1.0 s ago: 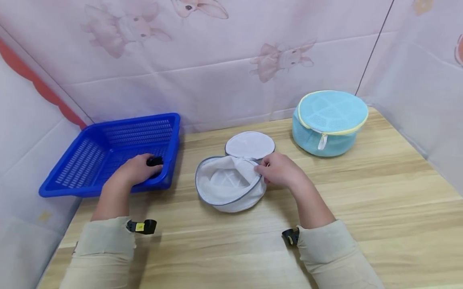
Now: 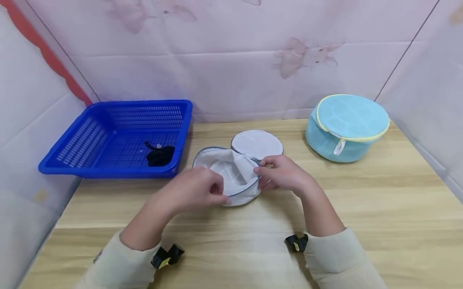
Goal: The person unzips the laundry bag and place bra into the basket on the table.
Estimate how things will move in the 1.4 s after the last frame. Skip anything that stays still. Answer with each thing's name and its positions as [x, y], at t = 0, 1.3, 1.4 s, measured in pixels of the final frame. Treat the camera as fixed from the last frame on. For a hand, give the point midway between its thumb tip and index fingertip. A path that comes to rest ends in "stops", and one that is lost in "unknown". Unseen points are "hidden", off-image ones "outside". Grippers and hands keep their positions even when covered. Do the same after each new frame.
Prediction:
white mesh laundry bag: [231, 172] [219, 140] [220, 140]
left hand: [220, 198] [230, 163] [231, 162]
right hand: [253, 174] [249, 143] [264, 135]

